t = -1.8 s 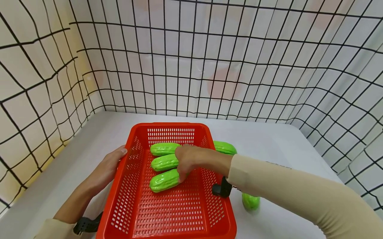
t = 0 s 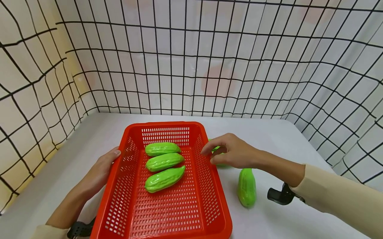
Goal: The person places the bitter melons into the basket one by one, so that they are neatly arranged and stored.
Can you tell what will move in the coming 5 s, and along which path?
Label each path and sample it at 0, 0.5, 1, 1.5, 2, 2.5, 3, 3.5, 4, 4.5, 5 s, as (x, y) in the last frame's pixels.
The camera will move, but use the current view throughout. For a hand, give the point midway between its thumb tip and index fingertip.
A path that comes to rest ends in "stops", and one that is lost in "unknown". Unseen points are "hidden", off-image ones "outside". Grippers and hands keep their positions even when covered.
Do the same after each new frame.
green bitter melon: (247, 187) (247, 187) (247, 187) (245, 183) (246, 183) (246, 183) (244, 178) (238, 160) (229, 149) (214, 147) (191, 151)
right hand: (209, 157) (230, 161) (245, 171) (248, 176) (249, 179) (251, 180) (249, 175) (244, 157) (237, 146) (224, 146) (202, 152)

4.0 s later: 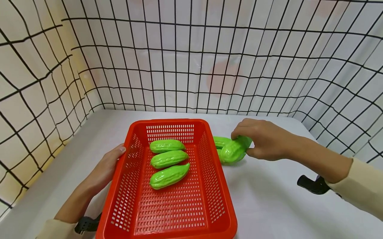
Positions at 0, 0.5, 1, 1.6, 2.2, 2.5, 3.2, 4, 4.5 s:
green bitter melon: (236, 149) (221, 147) (198, 151) (175, 163) (171, 177) (170, 184) (170, 187) stops
right hand: (242, 145) (229, 144) (207, 151) (187, 164) (178, 178) (177, 184) (179, 184) stops

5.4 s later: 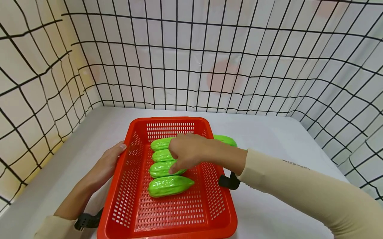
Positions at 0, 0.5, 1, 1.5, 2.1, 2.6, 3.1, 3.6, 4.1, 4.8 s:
green bitter melon: (230, 154) (230, 154) (230, 154) (230, 154) (230, 154) (229, 153) (229, 153) (228, 153) (228, 151) (236, 139)
right hand: (180, 167) (192, 148) (208, 145) (221, 143) (233, 150) (234, 155) (235, 154) (234, 154) (234, 153) (244, 141)

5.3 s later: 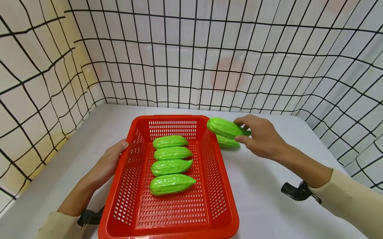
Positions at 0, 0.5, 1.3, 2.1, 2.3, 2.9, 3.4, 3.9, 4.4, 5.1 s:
green bitter melon: (228, 129) (212, 135) (191, 152) (169, 185) (169, 187) (171, 199) stops
right hand: (237, 132) (222, 136) (203, 153) (179, 185) (180, 189) (186, 196) (188, 195) (184, 195) (179, 183) (192, 156)

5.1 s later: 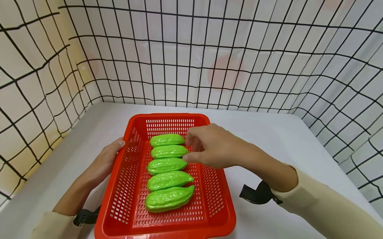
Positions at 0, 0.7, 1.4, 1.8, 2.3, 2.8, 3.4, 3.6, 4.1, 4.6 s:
green bitter melon: (224, 139) (224, 139) (224, 139) (224, 139) (223, 139) (224, 138) (224, 126) (224, 124) (227, 116) (223, 112)
right hand: (189, 154) (221, 128) (228, 134) (228, 137) (228, 140) (229, 139) (231, 130) (232, 127) (233, 120) (229, 116)

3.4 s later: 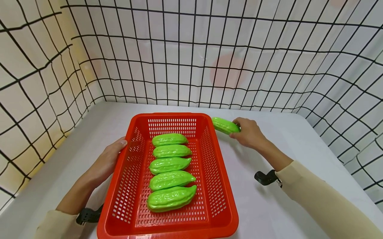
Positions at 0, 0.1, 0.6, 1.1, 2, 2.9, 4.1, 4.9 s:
green bitter melon: (226, 126) (226, 123) (229, 115) (226, 112) (208, 117) (181, 146) (171, 211) (170, 216)
right hand: (234, 129) (234, 127) (236, 119) (232, 116) (217, 121) (192, 149) (186, 213) (183, 215)

